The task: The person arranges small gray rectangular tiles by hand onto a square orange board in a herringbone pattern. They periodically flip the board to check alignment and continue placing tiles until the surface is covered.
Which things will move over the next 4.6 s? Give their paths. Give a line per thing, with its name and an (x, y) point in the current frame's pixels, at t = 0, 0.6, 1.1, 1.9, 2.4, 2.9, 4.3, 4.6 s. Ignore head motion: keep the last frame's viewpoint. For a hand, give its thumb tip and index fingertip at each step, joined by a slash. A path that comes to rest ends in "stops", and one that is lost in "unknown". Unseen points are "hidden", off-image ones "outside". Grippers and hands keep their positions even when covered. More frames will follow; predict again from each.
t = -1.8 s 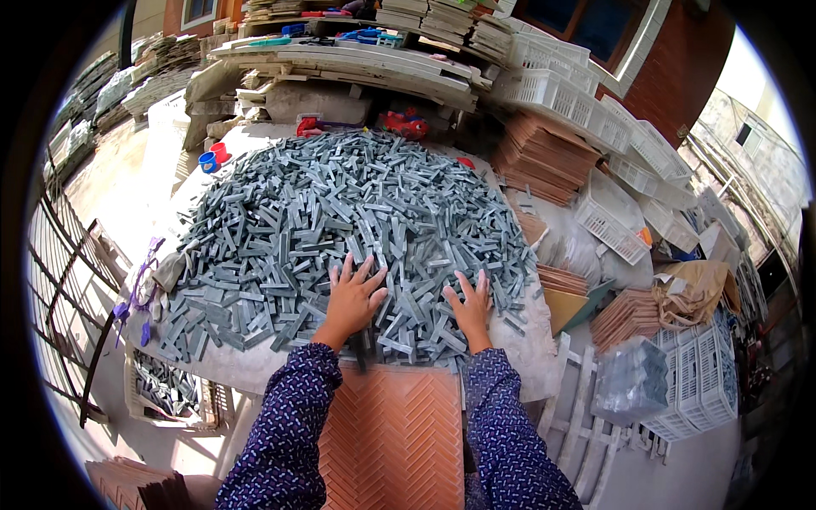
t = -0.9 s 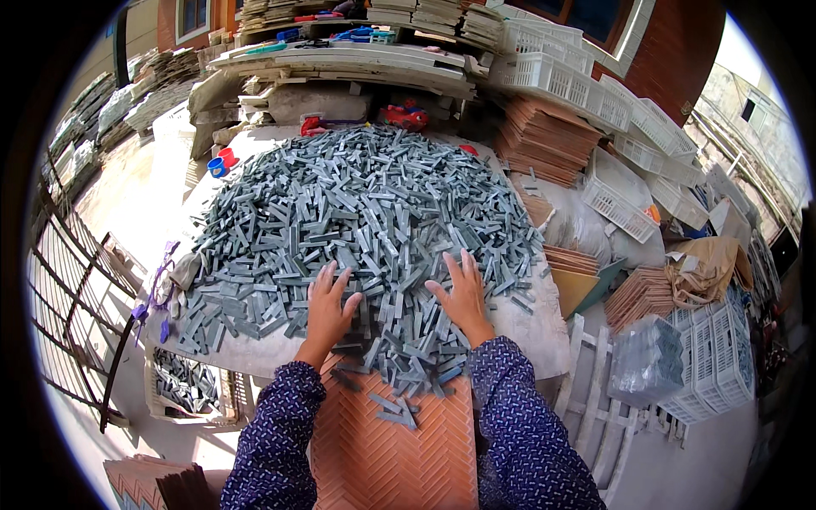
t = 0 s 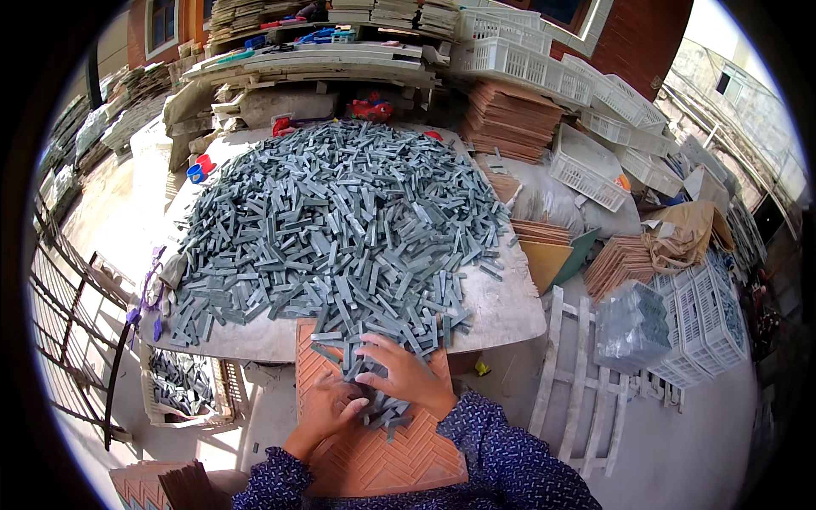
gray rectangular tile: hidden hidden hidden hidden hidden (432, 422) (444, 449) (444, 450)
gray rectangular tile: hidden hidden hidden hidden hidden hidden (399, 438) (408, 459)
left hand: (362, 399)/(356, 389) (355, 352)/(352, 335) (377, 387)/(374, 354) (378, 395)/(363, 361) (380, 396)/(366, 360) (341, 440)/(337, 418) (390, 448)/(388, 438) (400, 469)/(395, 459)
right hand: (359, 373)/(360, 349) (356, 360)/(359, 338) (383, 388)/(374, 362) (354, 299)/(352, 292) (408, 379)/(406, 372) (443, 427)/(447, 416) (445, 452)/(449, 439) (419, 432)/(423, 419)

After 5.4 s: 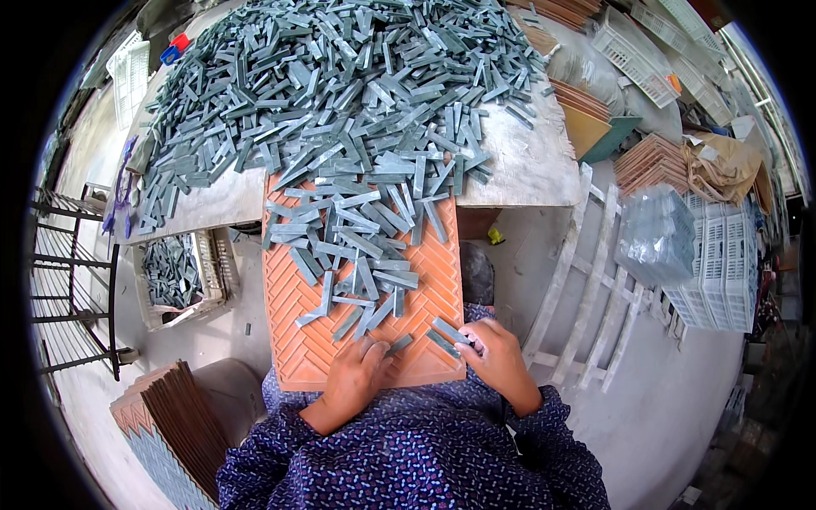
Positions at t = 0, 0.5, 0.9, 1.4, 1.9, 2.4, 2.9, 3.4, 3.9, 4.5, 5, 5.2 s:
gray rectangular tile: (399, 344) (412, 340) (418, 334) (412, 341) stops
gray rectangular tile: (380, 312) (380, 312) (380, 312) (383, 307) (402, 315) (411, 320) (419, 320) (413, 331) stops
gray rectangular tile: hidden hidden (397, 278) (397, 278) (417, 297) (427, 297) (444, 319) (444, 322) stops
gray rectangular tile: hidden hidden hidden hidden (419, 285) (419, 285) (419, 285) (418, 284) (464, 336) (452, 317) (449, 311) (448, 309)
left hand: (390, 364)/(387, 347) (405, 359)/(401, 343) (413, 354)/(409, 341) (393, 336)/(388, 327) (393, 335)/(389, 317) (400, 348)/(397, 327) (402, 340)/(405, 327) (399, 308)/(391, 295) (395, 323)/(392, 302) (396, 327)/(394, 311) stops
right hand: (459, 344)/(464, 331) (462, 345)/(462, 332) (458, 338)/(456, 329) (444, 317)/(441, 302) (443, 306)/(448, 296) (434, 310)/(439, 297) (453, 320)/(452, 311) (425, 288)/(428, 278) (464, 341)/(471, 329) (455, 329)/(461, 315) (454, 321)/(457, 306) (453, 320)/(456, 304)

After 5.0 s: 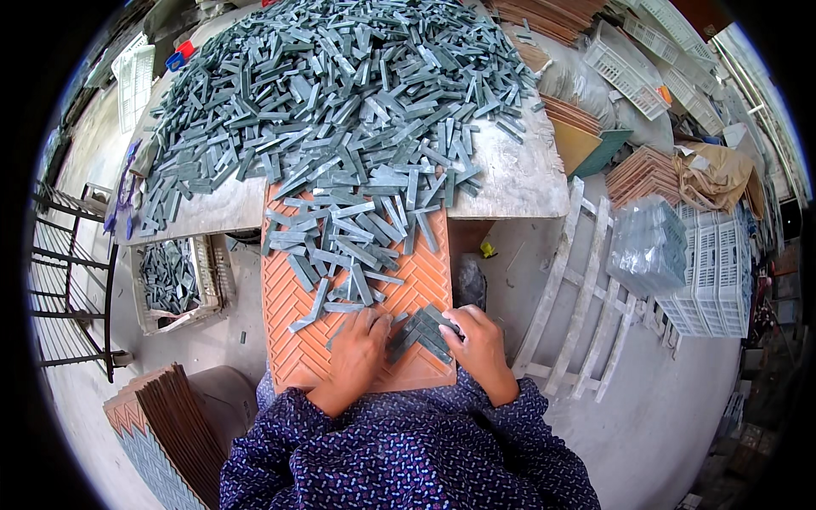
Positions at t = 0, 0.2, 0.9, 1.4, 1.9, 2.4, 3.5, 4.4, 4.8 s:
gray rectangular tile: (427, 232) (427, 232) (427, 232) (427, 232) (427, 232) (427, 232) (427, 232) (427, 233) (438, 274)
left hand: (385, 334)/(389, 317) (386, 334)/(390, 317) (388, 344)/(390, 324) (383, 339)/(387, 325) (376, 319)/(384, 297) (389, 320)/(399, 299) (383, 334)/(381, 316) (387, 308)/(389, 299) (372, 294)/(379, 280)
right hand: (445, 329)/(448, 314) (444, 328)/(447, 313) (436, 320)/(437, 301) (438, 315)/(440, 300) (418, 287)/(421, 275) (447, 316)/(448, 303) (438, 306)/(439, 288) (425, 250)/(435, 233) (448, 285)/(446, 272)

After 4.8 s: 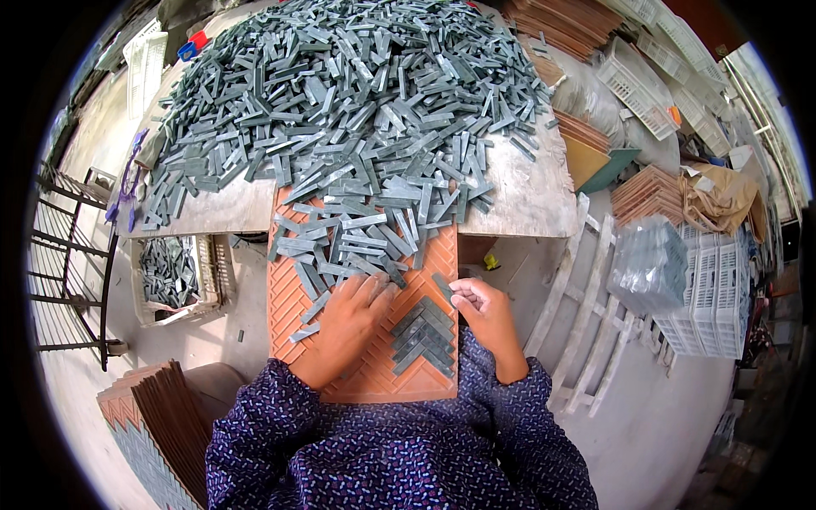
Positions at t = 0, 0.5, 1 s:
left hand: (378, 306)/(386, 292) (390, 280)/(395, 267) (380, 286)/(387, 273)

